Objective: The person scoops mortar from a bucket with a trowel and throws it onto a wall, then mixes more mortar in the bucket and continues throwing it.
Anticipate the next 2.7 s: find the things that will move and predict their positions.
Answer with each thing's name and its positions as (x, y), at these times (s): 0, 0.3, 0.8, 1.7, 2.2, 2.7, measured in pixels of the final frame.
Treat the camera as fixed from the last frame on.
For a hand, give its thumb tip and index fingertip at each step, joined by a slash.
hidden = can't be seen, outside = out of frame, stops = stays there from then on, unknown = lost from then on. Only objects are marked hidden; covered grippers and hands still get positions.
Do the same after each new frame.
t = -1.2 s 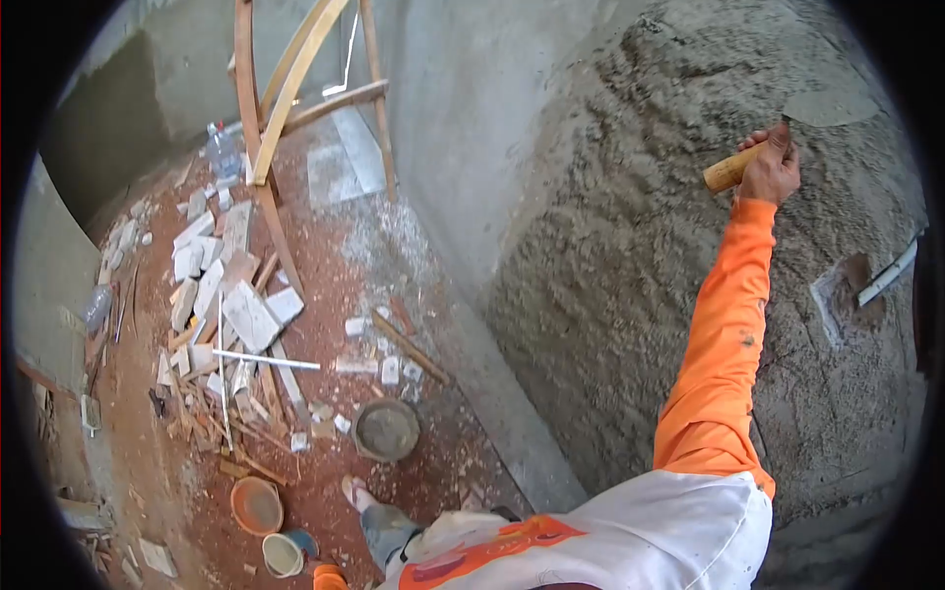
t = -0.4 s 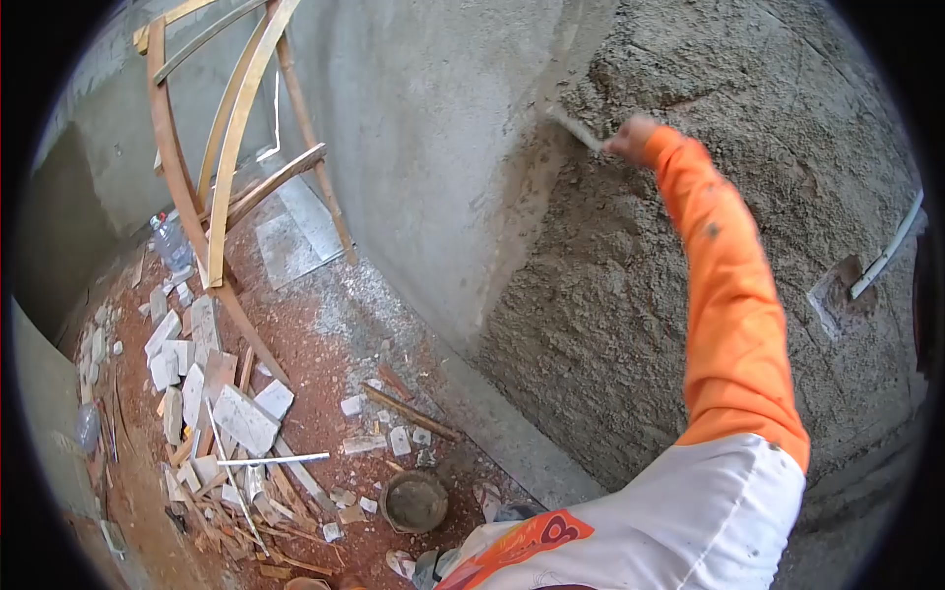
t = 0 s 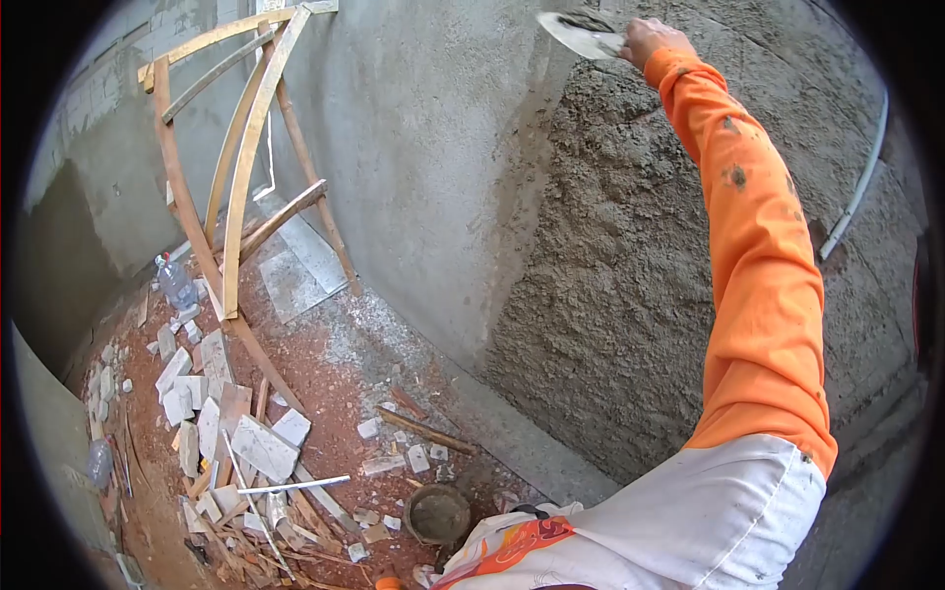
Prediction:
steel trowel with wooden handle: (589, 37) (491, 26) (703, 114) (568, 56) (511, 301) hidden
left hand: (394, 556)/(396, 555) (362, 569)/(363, 567) outside (403, 589)/outside outside outside
right hand: (620, 49)/(638, 37) (603, 64)/(613, 65) (679, 143)/(670, 150) (581, 49)/(600, 49) (564, 318)/(564, 324) (506, 486)/(509, 483)

